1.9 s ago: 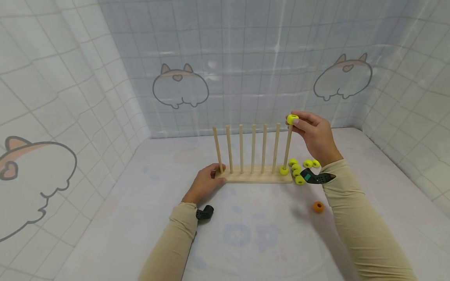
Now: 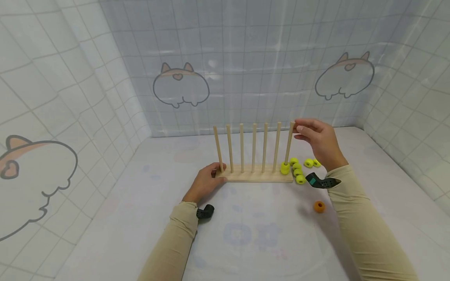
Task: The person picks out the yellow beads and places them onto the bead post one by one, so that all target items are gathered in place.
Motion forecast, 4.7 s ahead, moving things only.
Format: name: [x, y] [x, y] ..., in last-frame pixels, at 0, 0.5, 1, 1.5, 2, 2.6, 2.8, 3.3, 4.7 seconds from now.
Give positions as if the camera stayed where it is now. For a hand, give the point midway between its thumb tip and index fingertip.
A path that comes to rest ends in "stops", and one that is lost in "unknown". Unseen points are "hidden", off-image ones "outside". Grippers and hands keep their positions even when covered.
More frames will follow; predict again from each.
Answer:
right hand: [291, 125] [292, 133] [300, 139] [313, 139] [317, 146] [316, 153] [313, 155] [312, 158] [311, 161]

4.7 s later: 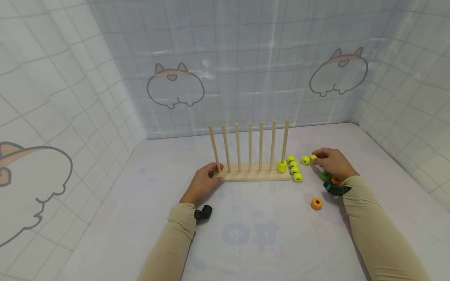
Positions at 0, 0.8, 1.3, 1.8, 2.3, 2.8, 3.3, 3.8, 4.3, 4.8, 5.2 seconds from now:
yellow bead: [314, 158] [314, 154] [314, 153] [315, 151] [313, 148] [310, 145] [304, 143] [299, 143] [295, 143] [291, 142] [291, 138]
right hand: [307, 158] [309, 151] [310, 150] [309, 148] [307, 145] [305, 141] [299, 140] [292, 142] [289, 141] [286, 140] [285, 136]

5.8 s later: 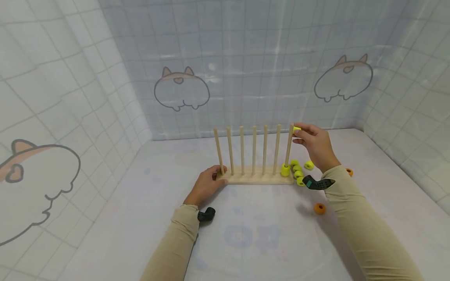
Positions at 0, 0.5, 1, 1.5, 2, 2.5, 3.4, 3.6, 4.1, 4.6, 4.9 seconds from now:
yellow bead: [296, 130] [295, 123] [295, 118] [293, 119] [292, 124] [286, 164] stops
right hand: [289, 127] [289, 121] [288, 114] [286, 116] [285, 120] [288, 121] [302, 141] [304, 144] [305, 149] [307, 153] [305, 157]

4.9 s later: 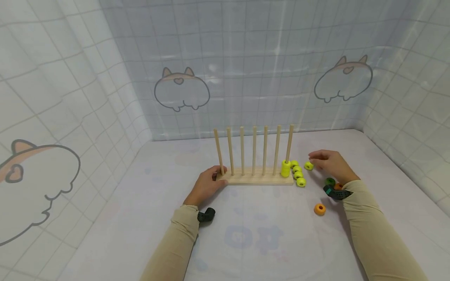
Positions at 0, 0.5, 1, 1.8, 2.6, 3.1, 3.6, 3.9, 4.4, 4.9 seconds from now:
yellow bead: [308, 166] [308, 166] [309, 164] [309, 154] [307, 149] [307, 145] [305, 140] [304, 137] [305, 133] [301, 129]
right hand: [305, 158] [304, 164] [304, 164] [305, 151] [301, 148] [301, 142] [299, 139] [298, 135] [298, 132] [294, 128]

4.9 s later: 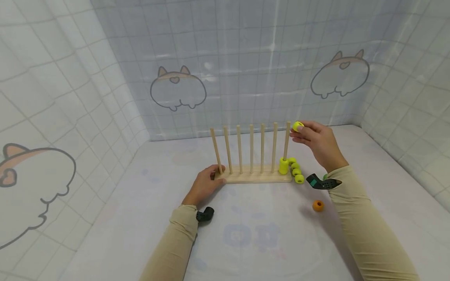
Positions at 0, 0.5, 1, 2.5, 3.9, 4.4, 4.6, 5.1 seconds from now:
yellow bead: [298, 126] [296, 120] [294, 116] [289, 120] [285, 157] stops
right hand: [291, 126] [289, 119] [286, 115] [281, 118] [287, 126] [293, 139] [295, 143] [295, 153]

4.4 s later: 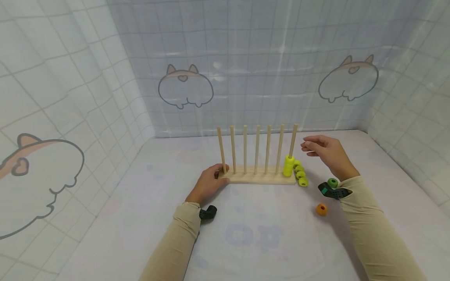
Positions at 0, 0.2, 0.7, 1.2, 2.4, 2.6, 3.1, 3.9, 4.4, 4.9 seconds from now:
yellow bead: [297, 163] [297, 163] [297, 163] [297, 163] [298, 163] [298, 163] [300, 155] [304, 152] [305, 147] [305, 141]
right hand: [300, 141] [301, 146] [300, 155] [296, 159] [293, 163] [293, 162] [297, 154] [300, 149] [301, 145] [300, 140]

